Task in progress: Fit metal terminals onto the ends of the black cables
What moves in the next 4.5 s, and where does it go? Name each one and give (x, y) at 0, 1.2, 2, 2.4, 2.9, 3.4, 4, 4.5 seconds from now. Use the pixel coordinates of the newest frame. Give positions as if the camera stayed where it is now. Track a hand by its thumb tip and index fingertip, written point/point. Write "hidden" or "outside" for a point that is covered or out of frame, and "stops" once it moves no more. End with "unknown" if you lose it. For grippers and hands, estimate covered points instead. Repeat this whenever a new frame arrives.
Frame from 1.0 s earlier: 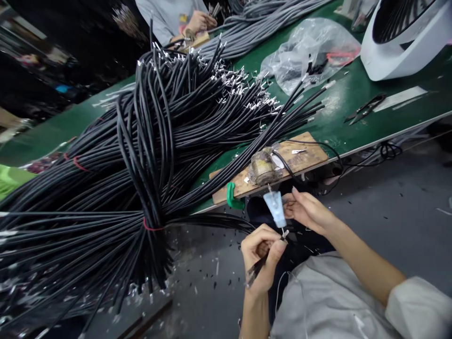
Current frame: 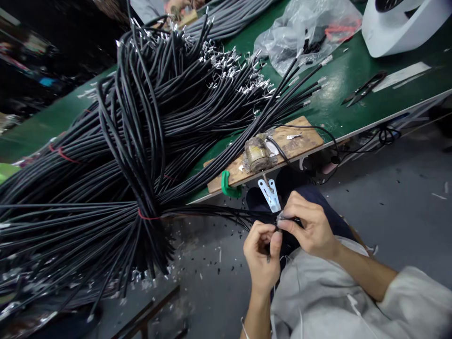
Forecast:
slim dark metal hand tool: (267, 245) (272, 242) (259, 245) (271, 246) (264, 242) (264, 237) (259, 229) (263, 237)
left hand: (277, 232)/(278, 235) (286, 227)/(291, 248) (278, 230)/(278, 235) (281, 229)/(284, 232) (276, 227)/(283, 244) (286, 233)/(285, 235) (277, 221)/(277, 223) (282, 225)/(288, 229)
right hand: (278, 222)/(283, 228) (296, 228)/(284, 203) (289, 217)/(292, 206) (288, 220)/(291, 212) (283, 232)/(276, 219) (284, 221)/(294, 233) (270, 183)/(265, 201) (291, 194)/(288, 197)

